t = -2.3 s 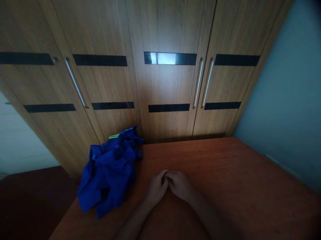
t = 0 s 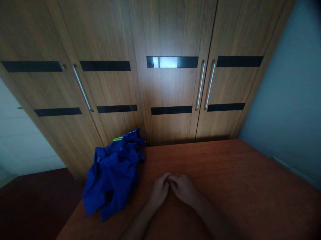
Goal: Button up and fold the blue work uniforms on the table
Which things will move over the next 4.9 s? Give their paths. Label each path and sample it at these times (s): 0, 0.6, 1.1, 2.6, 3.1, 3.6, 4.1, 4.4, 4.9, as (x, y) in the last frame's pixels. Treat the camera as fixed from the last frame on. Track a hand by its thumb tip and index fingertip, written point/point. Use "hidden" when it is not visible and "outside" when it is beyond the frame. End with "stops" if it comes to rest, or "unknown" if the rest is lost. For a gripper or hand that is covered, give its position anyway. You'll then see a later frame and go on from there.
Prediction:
left hand: (168, 184)/(175, 176) (167, 184)/(175, 176) (168, 179)/(174, 176) (167, 181)/(174, 177) (170, 177)/(175, 175) (169, 179)/(174, 177) stops
right hand: (172, 183)/(167, 184) (172, 183)/(166, 185) (172, 184)/(167, 186) (172, 184)/(165, 185) (173, 175)/(171, 178) stops

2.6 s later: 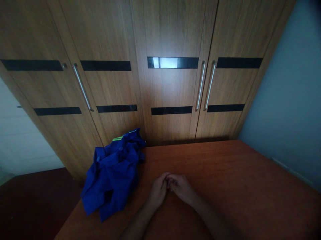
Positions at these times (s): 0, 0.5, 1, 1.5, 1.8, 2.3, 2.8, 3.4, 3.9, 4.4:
right hand: (172, 184)/(164, 185) (173, 175)/(171, 178) (173, 174)/(170, 178) (173, 175)/(171, 181) (172, 175)/(170, 179) (172, 175)/(171, 179) (172, 176)/(170, 179) (172, 178)/(169, 178) (171, 176)/(171, 177) (169, 177)/(171, 179)

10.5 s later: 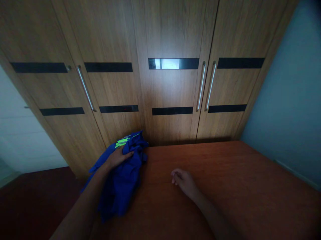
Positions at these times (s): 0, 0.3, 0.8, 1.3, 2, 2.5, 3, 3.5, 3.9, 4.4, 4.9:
blue work shirt with reflective stripes: (119, 175) (130, 181) (149, 188) (144, 186) (119, 173) (136, 144) (184, 196) (173, 193) (173, 195) (173, 185) (179, 188)
crumpled blue work garment with reflective stripes: hidden hidden hidden (166, 161) (144, 156) (114, 168) stops
left hand: (136, 152)/(134, 146) (145, 155)/(138, 147) (164, 163)/(155, 151) (154, 161)/(151, 149) (125, 147)/(127, 142) (123, 121)/(124, 121) (173, 170)/(173, 163) (146, 164)/(149, 164) (138, 178)/(145, 170) (123, 152)/(123, 139) (154, 153)/(156, 147)
right hand: (173, 174)/(172, 177) (173, 173)/(171, 175) (175, 170)/(172, 164) (172, 173)/(169, 167) (171, 174)/(168, 174) (175, 169)/(172, 166) (195, 163)/(192, 158) (190, 166)/(188, 162) (202, 155)/(204, 157) (220, 117)/(220, 113) (197, 139)/(195, 131)

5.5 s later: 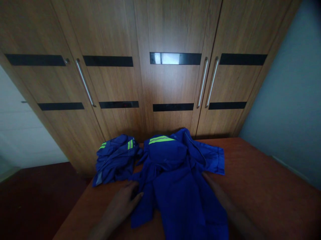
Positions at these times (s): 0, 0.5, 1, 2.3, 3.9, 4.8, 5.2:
blue work shirt with reflective stripes: (178, 179) (173, 180) (183, 190) (173, 190) (178, 186) (174, 186) (175, 188)
left hand: (142, 193)/(141, 189) (121, 169)/(120, 172) (114, 145)/(116, 145) (144, 142)/(146, 144) (167, 138)/(167, 133) (158, 203)/(166, 203) (163, 227)/(171, 227)
right hand: (199, 185)/(194, 171) (224, 166)/(218, 160) (237, 141)/(229, 124) (198, 154)/(198, 150) (189, 151)/(188, 143) (179, 176)/(175, 171) (182, 173)/(181, 174)

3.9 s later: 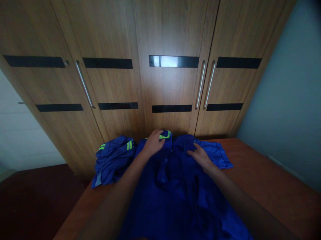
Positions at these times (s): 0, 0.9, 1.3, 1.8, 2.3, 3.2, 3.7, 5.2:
left hand: (167, 139)/(166, 134) (158, 203)/(165, 203) (163, 227)/(170, 227) (183, 195)/(181, 176) (185, 171)/(187, 157) (187, 166)/(185, 148) (182, 162)/(179, 147) unknown
right hand: (187, 151)/(187, 144) (178, 177)/(174, 171) (181, 173)/(180, 174) (178, 166)/(180, 168) unknown

